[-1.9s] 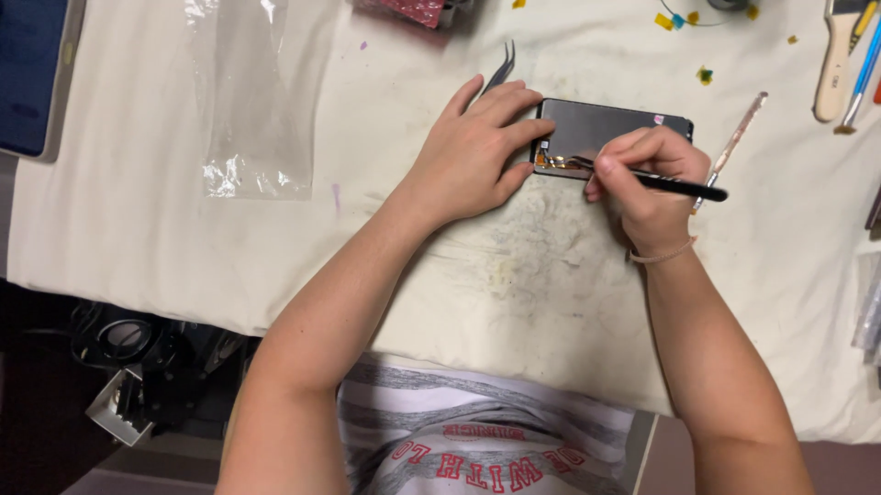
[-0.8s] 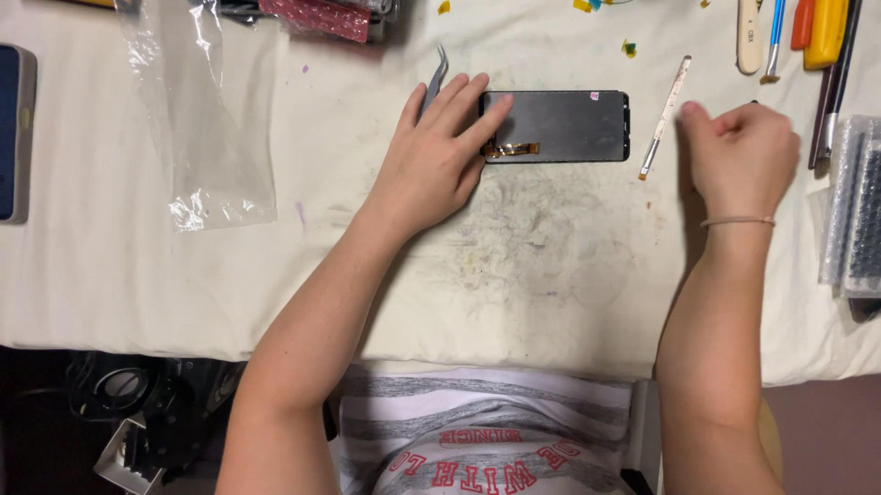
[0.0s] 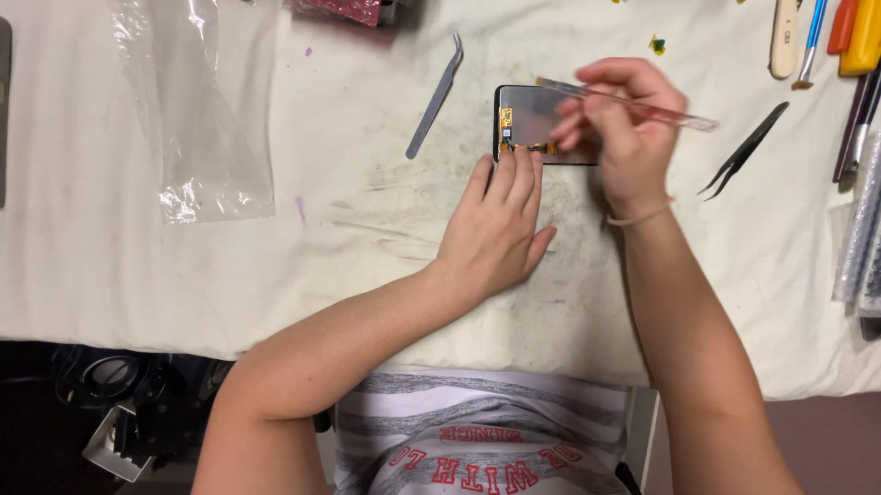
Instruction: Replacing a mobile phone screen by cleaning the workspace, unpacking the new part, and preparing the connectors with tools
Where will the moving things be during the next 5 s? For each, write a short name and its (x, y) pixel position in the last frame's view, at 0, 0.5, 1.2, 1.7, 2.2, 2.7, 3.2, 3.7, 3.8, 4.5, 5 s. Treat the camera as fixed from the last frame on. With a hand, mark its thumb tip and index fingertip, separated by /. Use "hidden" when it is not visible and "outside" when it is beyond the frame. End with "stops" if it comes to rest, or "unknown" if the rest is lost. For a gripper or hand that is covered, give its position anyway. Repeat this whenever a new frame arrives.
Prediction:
small brush with clear glitter handle: (626, 103) (585, 112) (582, 119) (584, 120) (582, 126) (585, 126) (586, 126) (589, 128) (589, 127) (600, 131) (604, 132)
left hand: (554, 230)/(537, 153) (566, 250)/(536, 167) (566, 249)/(537, 166) (564, 251)/(536, 168) (563, 252)/(535, 168) (564, 252)/(535, 168) (549, 232)/(526, 196) (495, 151)/(507, 149) (499, 159)/(510, 153) stops
right hand: (591, 96)/(589, 85) (557, 111)/(536, 109) (556, 116)/(537, 112) (556, 120)/(536, 117) (553, 128)/(535, 125) (553, 134)/(534, 133) (554, 136)/(534, 137) (557, 137)/(536, 139) (558, 136)/(536, 137) (567, 137)/(547, 139) (571, 138)/(553, 140)

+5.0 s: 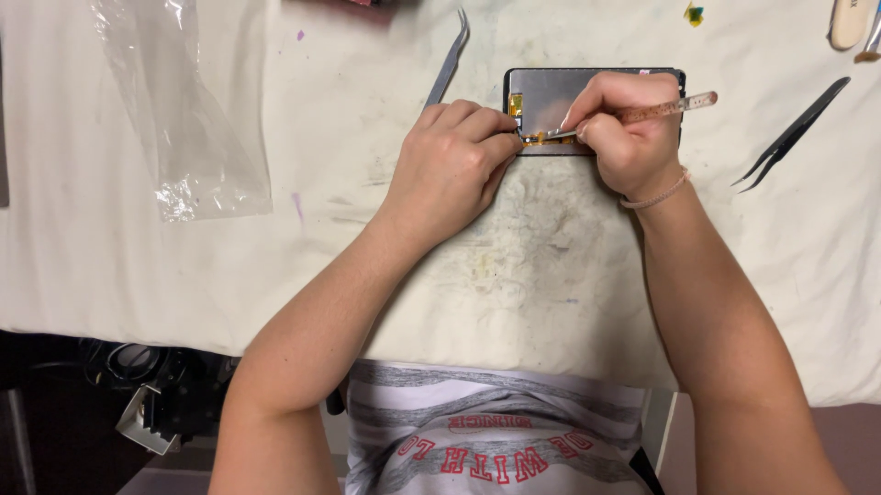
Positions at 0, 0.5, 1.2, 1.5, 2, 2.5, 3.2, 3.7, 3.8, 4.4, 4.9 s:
small brush with clear glitter handle: (626, 118) (641, 114) (662, 93) (667, 91) (665, 89) (679, 86) (684, 52) (712, 66) (706, 62) (588, 90) (587, 95)
grey curved tweezers: (442, 80) (442, 80) (442, 80) (442, 80) (442, 80) (451, 62) (302, 83) stops
left hand: (512, 146)/(519, 142) (507, 150)/(531, 138) (547, 211)/(565, 132) (547, 211)/(564, 134) (547, 210)/(566, 132) (441, 99)/(430, 87) (518, 139)/(507, 88) (495, 133)/(477, 126) (494, 135)/(470, 102) (473, 143)/(435, 41) (448, 144)/(438, 42)
right hand: (589, 125)/(569, 127) (601, 127)/(582, 134) (621, 105)/(603, 114) (625, 104)/(607, 113) (625, 103)/(610, 114) (638, 95)/(625, 101) (661, 31)/(635, 11) (670, 24)/(681, 16) (663, 25)/(672, 7) (543, 97)/(535, 102) (535, 93)/(530, 102)

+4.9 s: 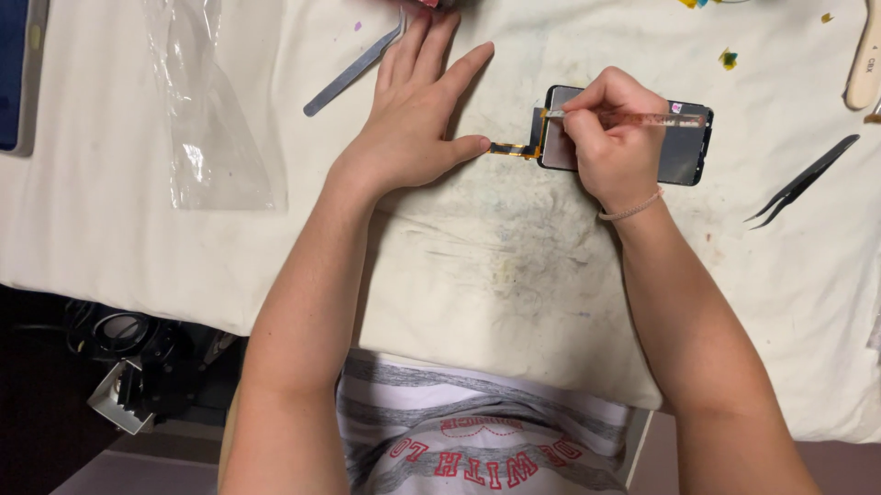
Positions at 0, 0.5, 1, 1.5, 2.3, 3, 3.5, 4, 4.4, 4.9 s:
small brush with clear glitter handle: (624, 118) (617, 115) (617, 117) (623, 117) (628, 117) (624, 122) (619, 129) (627, 126) (619, 147) (605, 153)
right hand: (574, 111)/(568, 118) (577, 111)/(570, 116) (572, 115)/(567, 118) (573, 113)/(566, 120) (586, 114)/(577, 120) (574, 121)/(567, 125) (570, 125)/(566, 131) (576, 130)/(581, 142) (570, 148)/(561, 153) (567, 154)/(559, 160)

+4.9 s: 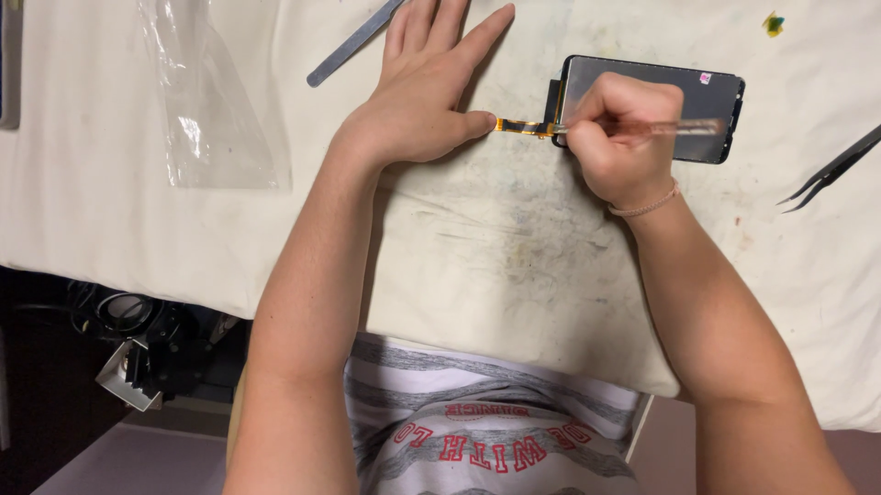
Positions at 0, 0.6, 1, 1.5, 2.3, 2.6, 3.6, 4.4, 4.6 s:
small brush with clear glitter handle: (635, 128) (623, 121) (614, 125) (628, 118) (602, 131) (582, 135) (576, 128) (589, 124) (601, 127)
right hand: (592, 128)/(584, 135) (572, 126)/(561, 131) (564, 126)/(548, 127) (588, 119)/(575, 115) (567, 130)/(551, 133) (551, 130)/(538, 130) (538, 123)/(529, 120) (554, 123)/(540, 122) (563, 127)/(550, 126)

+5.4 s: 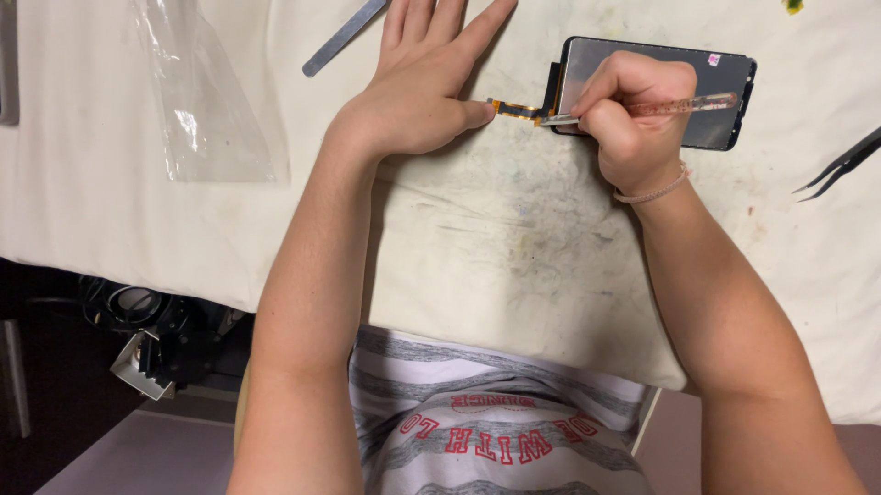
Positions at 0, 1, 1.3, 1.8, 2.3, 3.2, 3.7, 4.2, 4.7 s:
small brush with clear glitter handle: (635, 111) (661, 89) (660, 86) (649, 84) (650, 81) (644, 107) (634, 105) (622, 107) (583, 112)
right hand: (597, 112)/(581, 116) (628, 79)/(607, 83) (627, 76)/(605, 80) (613, 73)/(600, 76) (618, 74)/(601, 76) (609, 103)/(593, 107) (594, 106)/(581, 110) (575, 108)/(565, 114) (542, 109)/(532, 103)

